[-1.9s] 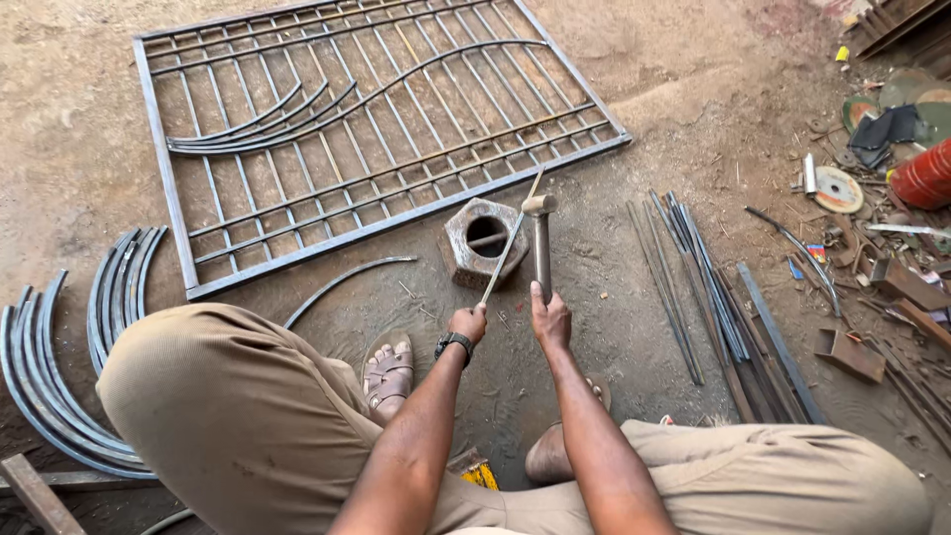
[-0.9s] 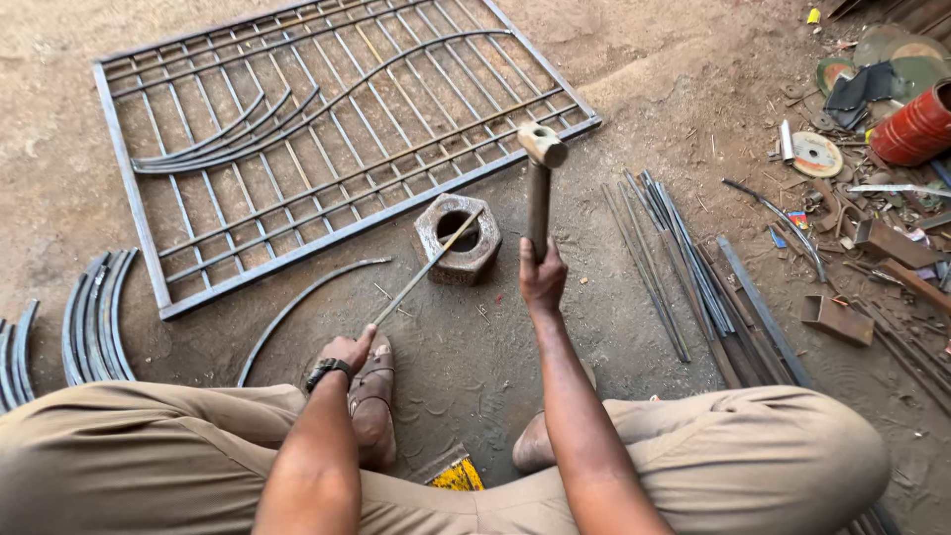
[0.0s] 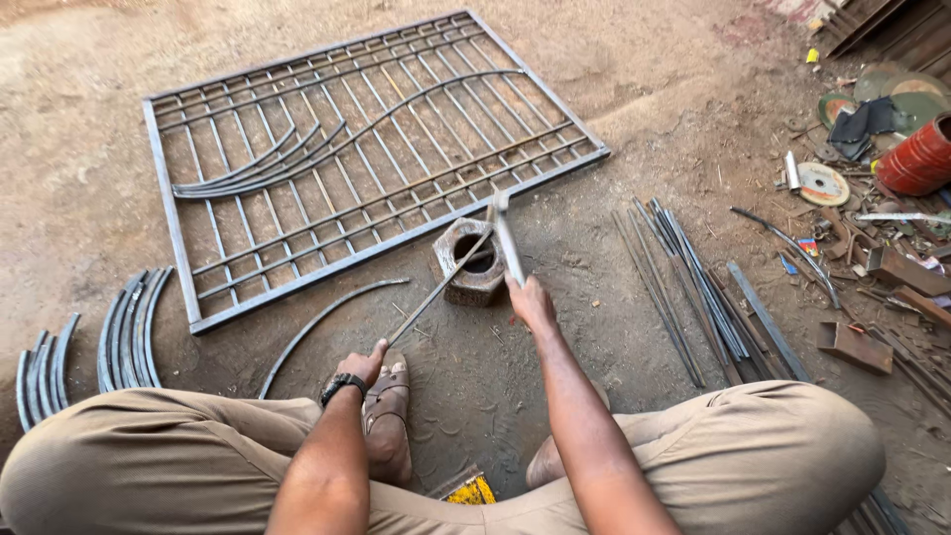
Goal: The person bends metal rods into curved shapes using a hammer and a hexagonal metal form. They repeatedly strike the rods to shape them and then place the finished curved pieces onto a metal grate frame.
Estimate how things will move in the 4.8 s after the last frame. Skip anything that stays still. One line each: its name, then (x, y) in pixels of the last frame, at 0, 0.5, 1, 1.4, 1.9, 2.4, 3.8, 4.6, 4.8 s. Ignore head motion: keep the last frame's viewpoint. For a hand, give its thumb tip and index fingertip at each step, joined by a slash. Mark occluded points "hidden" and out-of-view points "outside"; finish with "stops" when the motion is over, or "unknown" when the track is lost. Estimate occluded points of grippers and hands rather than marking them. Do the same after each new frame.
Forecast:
short-handled sledge hammer: (505, 238) (553, 188) outside (611, 174) (541, 282) (594, 248) (648, 252) (700, 220) (598, 264)
thin square metal rod: (437, 290) (445, 278) (471, 267) (457, 269) (460, 259) (476, 237) (461, 248) stops
left hand: (384, 339)/(362, 361) (393, 324)/(373, 341) (428, 308)/(412, 320) (408, 313)/(395, 326) (405, 299)/(394, 315) (426, 262)/(411, 284) (410, 273)/(399, 285) (401, 265)/(392, 272) (404, 264)/(387, 279)
right hand: (511, 273)/(518, 288) (543, 246)/(538, 258) outside (623, 207)/(654, 198) (543, 309)/(557, 314) (551, 254)/(559, 227) (605, 274)/(586, 220) (669, 199)/(664, 197) (511, 261)/(517, 254)

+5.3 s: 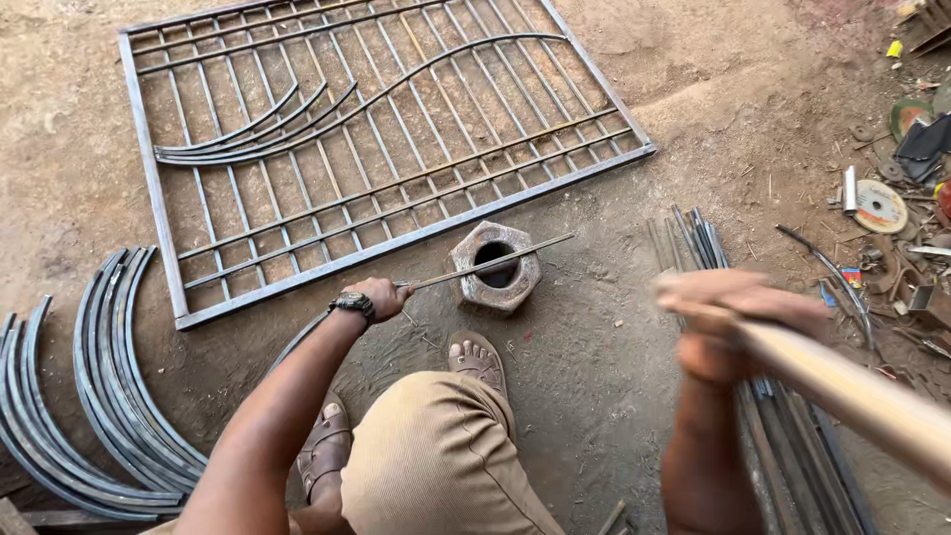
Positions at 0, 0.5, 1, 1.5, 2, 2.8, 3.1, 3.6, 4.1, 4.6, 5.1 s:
short-handled sledge hammer: (840, 386) (600, 242) (571, 280) (846, 427) (543, 275) (544, 288) (742, 296) (525, 290) (843, 388) (529, 293) (690, 332)
thin square metal rod: (473, 269) (466, 261) (461, 271) (446, 274) (438, 272) (430, 275) (427, 275) stops
left hand: (413, 287)/(389, 297) (404, 280)/(380, 291) (399, 280)/(375, 292) (381, 285)/(353, 294) (380, 289)/(358, 291) (360, 285)/(330, 286) (358, 283)/(324, 282) (356, 285)/(324, 282) (349, 281)/(313, 272) stops
right hand: (727, 316)/(731, 301) (562, 295)/(562, 300) (552, 320)/(556, 314) (703, 362)/(722, 336) (535, 342)/(542, 339) (530, 352)/(540, 344) (662, 348)/(656, 351) (530, 345)/(539, 337) (696, 356)/(720, 352) (533, 357)/(543, 347) (591, 319)/(599, 328)

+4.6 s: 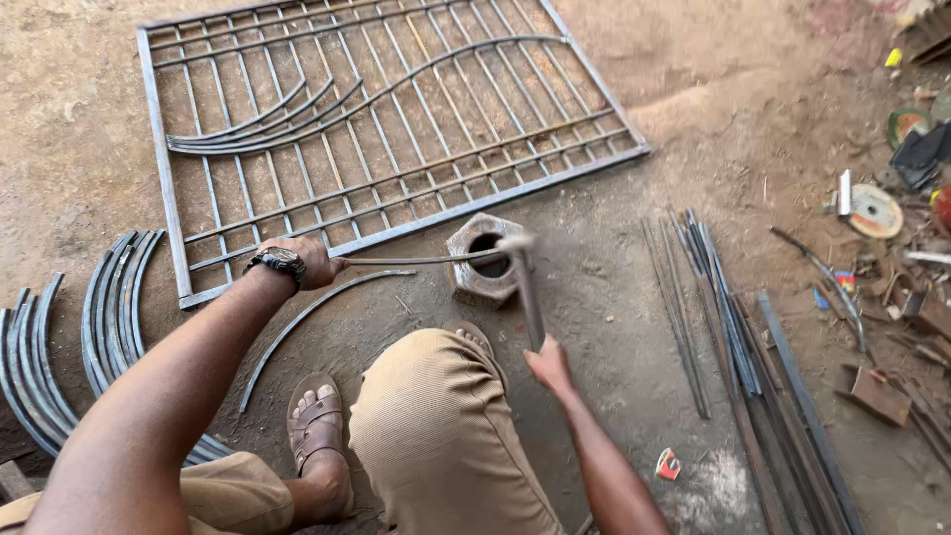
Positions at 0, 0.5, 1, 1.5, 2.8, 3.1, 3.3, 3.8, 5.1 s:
short-handled sledge hammer: (526, 285) (679, 319) (573, 288) (584, 317) (737, 350) (517, 270) (560, 257) (703, 369) (678, 255)
thin square metal rod: (416, 262) (419, 260) (432, 257) (524, 241) (534, 231) (530, 237) (521, 231) (521, 235) (500, 242)
left hand: (348, 263)/(319, 262) (352, 259)/(319, 258) (364, 261)/(341, 268) (447, 278)/(433, 299) (460, 260)/(438, 272) (455, 261)/(433, 275) (452, 262)/(428, 273) (443, 265)/(419, 268) (417, 270)/(389, 290)
right hand: (528, 348)/(539, 339) (583, 306)/(591, 315) (557, 344)/(565, 350) (549, 331)/(556, 332) (688, 366)/(668, 290) (519, 311)/(526, 324) (560, 299)/(549, 319) (586, 318)/(582, 298) (635, 310)/(611, 315)

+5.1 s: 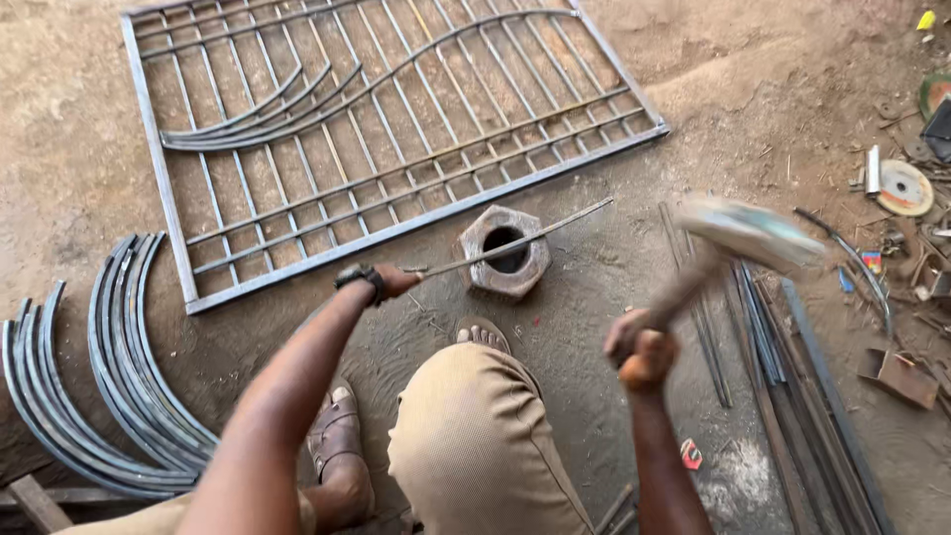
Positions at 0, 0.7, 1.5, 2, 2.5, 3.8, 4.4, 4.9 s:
short-handled sledge hammer: (698, 275) (605, 263) (558, 285) (779, 435) (538, 333) hidden hidden hidden
thin square metal rod: (505, 248) (478, 255) (434, 273) (432, 264) (429, 264) (313, 303) stops
left hand: (420, 279)/(391, 299) (401, 280)/(376, 299) (367, 280)/(341, 290) (333, 269)/(311, 281) (334, 259)/(315, 265) (239, 389)/(232, 390) (284, 339)/(267, 331) (296, 332)/(290, 331)
right hand: (653, 334)/(626, 336) (593, 325)/(580, 336) (553, 345)/(554, 363) (671, 395)/(656, 336) (536, 386)/(548, 393) (411, 266)/(406, 253) (419, 267)/(409, 259) (422, 270)/(413, 258)

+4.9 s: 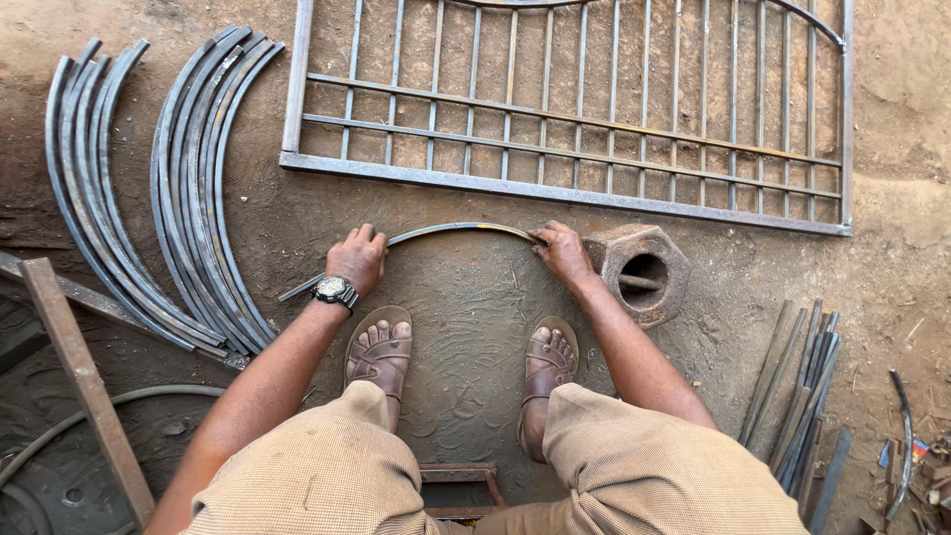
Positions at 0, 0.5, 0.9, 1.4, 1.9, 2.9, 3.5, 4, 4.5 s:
short-handled sledge hammer: hidden hidden hidden hidden hidden (651, 361) (630, 399) (623, 419) outside
thin square metal rod: (412, 233) (418, 233) (422, 235) (417, 238) (410, 240) (414, 232) (454, 216) (579, 281) (592, 289)
left hand: (386, 250)/(378, 245) (400, 245)/(407, 235) (407, 244)/(409, 238) (404, 252)/(408, 239) (423, 239)/(429, 230) (423, 237)/(412, 227) (489, 234)/(468, 231) (597, 291)/(578, 285) (611, 297)/(586, 296)
right hand: (533, 250)/(531, 232) (539, 255)/(534, 235) (538, 252)/(534, 236) (538, 254)/(535, 239) (536, 253)/(533, 238) (537, 251)/(533, 239) (612, 411)/(643, 410) (617, 416)/(614, 415) outside

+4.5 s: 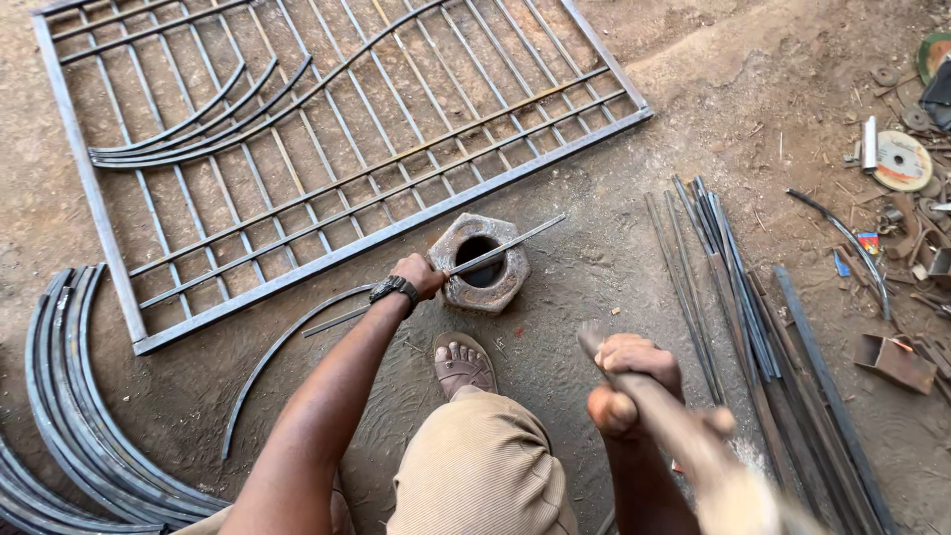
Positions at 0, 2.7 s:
thin square metal rod: (443, 275) (396, 284)
left hand: (448, 271)/(431, 284) (418, 366)/(417, 368)

